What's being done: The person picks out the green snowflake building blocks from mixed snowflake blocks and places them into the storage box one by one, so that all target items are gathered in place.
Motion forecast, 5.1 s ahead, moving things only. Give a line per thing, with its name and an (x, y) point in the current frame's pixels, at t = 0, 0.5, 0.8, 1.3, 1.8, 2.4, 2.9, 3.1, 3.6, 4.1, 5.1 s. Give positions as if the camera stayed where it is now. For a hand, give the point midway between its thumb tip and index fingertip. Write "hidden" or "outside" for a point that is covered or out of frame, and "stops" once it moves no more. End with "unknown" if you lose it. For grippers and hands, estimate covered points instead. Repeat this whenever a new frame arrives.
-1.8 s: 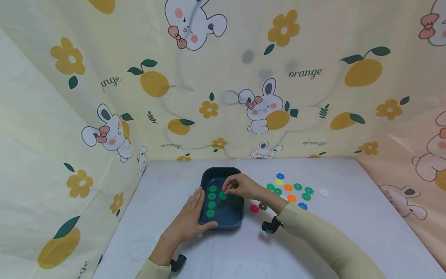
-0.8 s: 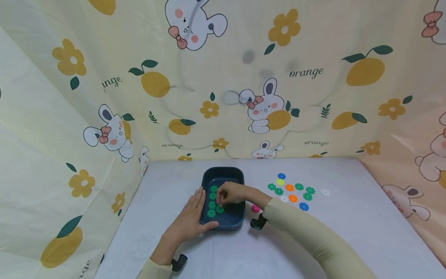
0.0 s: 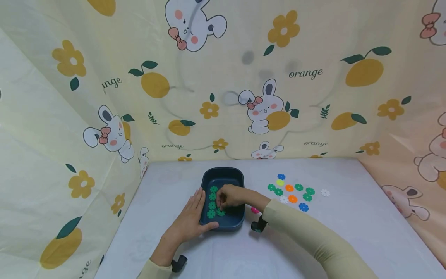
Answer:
green snowflake block: (272, 188) (272, 188) (272, 188) (272, 188) (272, 188) (272, 188) (271, 187) (269, 187) (268, 188) (264, 182) (235, 185)
right hand: (223, 207) (222, 207) (222, 204) (240, 187) (265, 181) (276, 186) (275, 187) (274, 187) (273, 185) (269, 180) (241, 182)

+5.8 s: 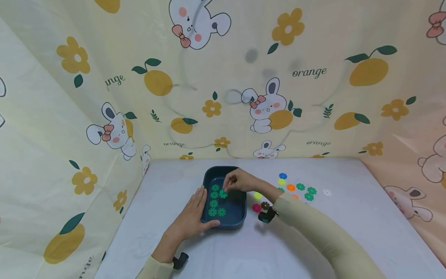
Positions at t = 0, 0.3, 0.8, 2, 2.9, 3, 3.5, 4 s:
green snowflake block: (223, 194) (222, 197) (222, 200) (222, 203) stops
right hand: (228, 189) (227, 193) (226, 196) (225, 197) (250, 177) (255, 177) (276, 184) (285, 189)

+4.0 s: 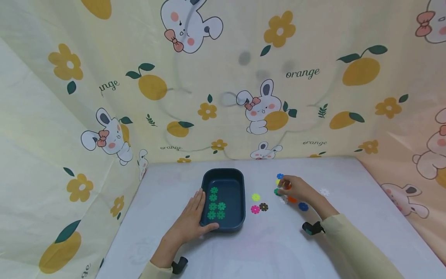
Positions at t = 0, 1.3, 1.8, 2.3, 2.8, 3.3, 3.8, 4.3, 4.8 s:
green snowflake block: (277, 191) (275, 192) (267, 186) (254, 183) (242, 185) (231, 187) (225, 191) (223, 195) (221, 196)
right hand: (282, 190) (280, 190) (272, 183) (260, 180) (247, 182) (236, 184) (229, 187) (227, 190) (225, 191)

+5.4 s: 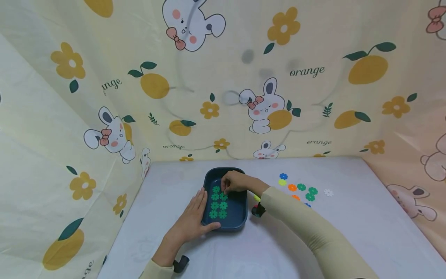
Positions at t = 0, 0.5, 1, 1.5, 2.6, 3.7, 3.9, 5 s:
green snowflake block: (310, 197) (310, 197) (310, 197) (310, 197) (310, 196) (305, 193) (299, 189) (259, 179)
right hand: (228, 192) (227, 187) (245, 179) (279, 180) (315, 198) (309, 192) (304, 189) (265, 178)

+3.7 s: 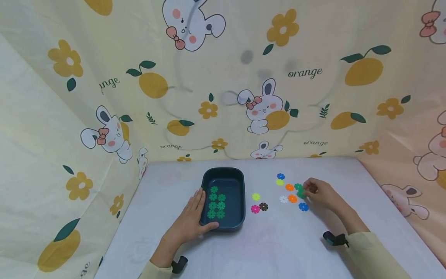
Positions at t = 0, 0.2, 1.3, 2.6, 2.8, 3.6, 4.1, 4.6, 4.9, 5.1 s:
green snowflake block: (302, 193) (296, 189) (257, 179) (224, 186) (222, 186) (222, 189) stops
right hand: (306, 192) (301, 188) (263, 178) (229, 183) (228, 183) (226, 184) (226, 185) (226, 182) (236, 175) (244, 174)

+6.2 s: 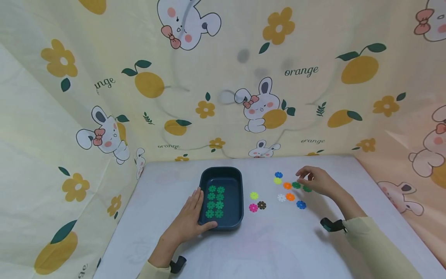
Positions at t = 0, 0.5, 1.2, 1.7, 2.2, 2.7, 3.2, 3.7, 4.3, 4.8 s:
green snowflake block: (307, 188) (307, 188) (307, 187) (306, 187) (299, 184) (284, 181) (270, 182) (255, 185) (237, 193) (229, 199)
right hand: (300, 179) (310, 185) (312, 189) (312, 187) (305, 183) (291, 180) (276, 180) (261, 183) (243, 191) (233, 196)

